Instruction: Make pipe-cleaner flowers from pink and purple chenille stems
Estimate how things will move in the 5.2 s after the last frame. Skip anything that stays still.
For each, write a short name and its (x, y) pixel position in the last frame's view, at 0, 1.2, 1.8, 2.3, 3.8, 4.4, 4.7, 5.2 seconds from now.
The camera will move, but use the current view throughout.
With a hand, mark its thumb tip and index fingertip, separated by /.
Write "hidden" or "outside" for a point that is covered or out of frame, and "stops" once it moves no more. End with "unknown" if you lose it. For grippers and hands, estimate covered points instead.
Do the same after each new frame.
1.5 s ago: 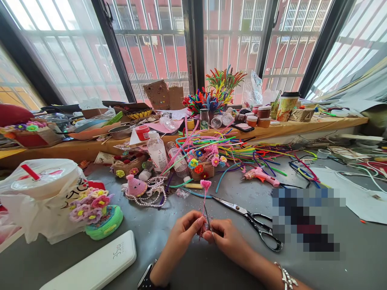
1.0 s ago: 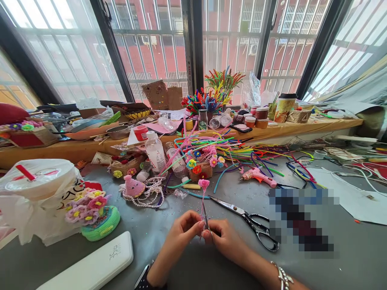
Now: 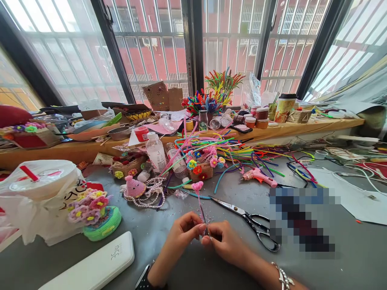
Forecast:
pink pipe-cleaner flower with stem: (198, 188) (203, 187) (207, 188) (205, 187) (197, 187) (203, 187) (200, 186) (197, 187)
right hand: (200, 239)/(215, 247) (203, 232)/(208, 245) (206, 232)/(204, 244) (207, 233)/(202, 245) (201, 234)/(211, 246) (203, 236)/(207, 247) (200, 233)/(209, 246) (199, 235)/(212, 247)

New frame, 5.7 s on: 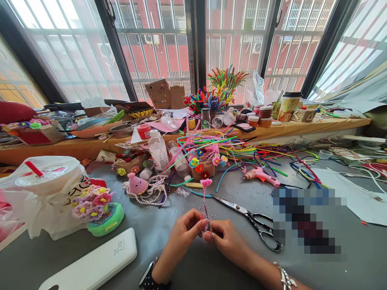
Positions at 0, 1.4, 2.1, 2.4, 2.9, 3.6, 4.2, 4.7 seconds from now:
pink pipe-cleaner flower with stem: (206, 184) (208, 256) (211, 250) (211, 234) (209, 235) (198, 233) (203, 237) (199, 240)
small metal scissors: (209, 222) (216, 212) (217, 214) (221, 207) (223, 206) (210, 218) (208, 221) (205, 223)
left hand: (208, 220)/(204, 226) (198, 214)/(198, 208) (199, 213)/(198, 200) (210, 222)/(213, 230) (211, 225)/(211, 229) (203, 217)/(200, 229) (207, 221)/(202, 233) (203, 215)/(202, 228)
right hand: (204, 233)/(211, 245) (209, 219)/(209, 236) (206, 229)/(210, 235) (212, 217)/(213, 225) (213, 213)/(213, 223) (212, 227)/(205, 243) (206, 229)/(207, 245) (202, 236)/(210, 248)

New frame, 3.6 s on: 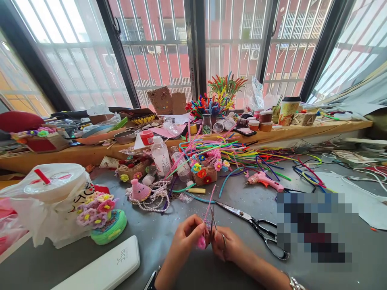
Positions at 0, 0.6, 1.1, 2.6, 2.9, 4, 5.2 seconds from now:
pink pipe-cleaner flower with stem: (202, 241) (207, 245) (203, 248) (205, 254) stops
small metal scissors: (213, 225) (212, 228) (209, 230) stops
right hand: (216, 234)/(209, 251) (210, 236)/(211, 253) (206, 243)/(214, 256) (210, 246)/(213, 258) (207, 246)/(216, 256) (208, 245)/(217, 258) (208, 242)/(218, 254)

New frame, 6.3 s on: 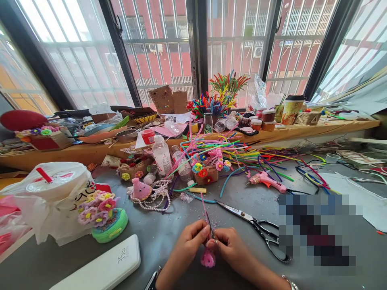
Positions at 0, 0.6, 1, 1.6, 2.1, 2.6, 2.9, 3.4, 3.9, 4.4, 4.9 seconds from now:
left hand: (211, 228)/(206, 242) (210, 225)/(207, 241) (210, 224)/(207, 240) (213, 228)/(209, 242) (211, 227)/(209, 237) (212, 228)/(204, 236) (213, 229)/(204, 236) (213, 231)/(204, 238) (213, 232)/(205, 239) (214, 235)/(207, 242) (216, 235)/(209, 243)
right hand: (207, 242)/(219, 252) (212, 236)/(217, 252) (207, 239)/(219, 254) (210, 239)/(217, 253) (209, 235)/(219, 252) (213, 242)/(216, 256) (211, 242)/(218, 256) (212, 240)/(221, 255) (212, 239)/(218, 256) (214, 238)/(218, 254) (216, 238)/(218, 254)

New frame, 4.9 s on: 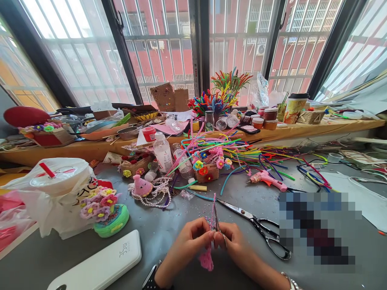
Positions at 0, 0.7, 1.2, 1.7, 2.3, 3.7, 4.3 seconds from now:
right hand: (216, 234)/(218, 250) (214, 235)/(217, 252) (214, 237)/(218, 254) (214, 234)/(218, 251) (217, 229)/(219, 244) (215, 229)/(217, 245) (213, 226)/(220, 245)

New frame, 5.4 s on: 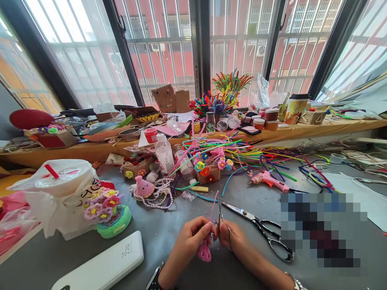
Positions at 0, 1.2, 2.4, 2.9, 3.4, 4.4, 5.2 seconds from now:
pink pipe-cleaner flower with stem: (204, 251) (214, 274) (212, 279) (213, 273) (212, 276) stops
small metal scissors: (220, 219) (215, 228) (216, 228) (214, 226) (214, 226) (220, 222) (217, 223)
left hand: (213, 222)/(213, 236) (215, 227)/(211, 240) (215, 228)/(211, 242) (214, 226)/(210, 239) (215, 227)/(210, 239) (217, 229)/(216, 243) (218, 230)/(216, 243)
right hand: (220, 224)/(217, 242) (214, 241)/(214, 255) (214, 239)/(210, 253) (211, 237)/(212, 251) (211, 235)/(216, 252) (219, 229)/(220, 245) (214, 230)/(222, 247)

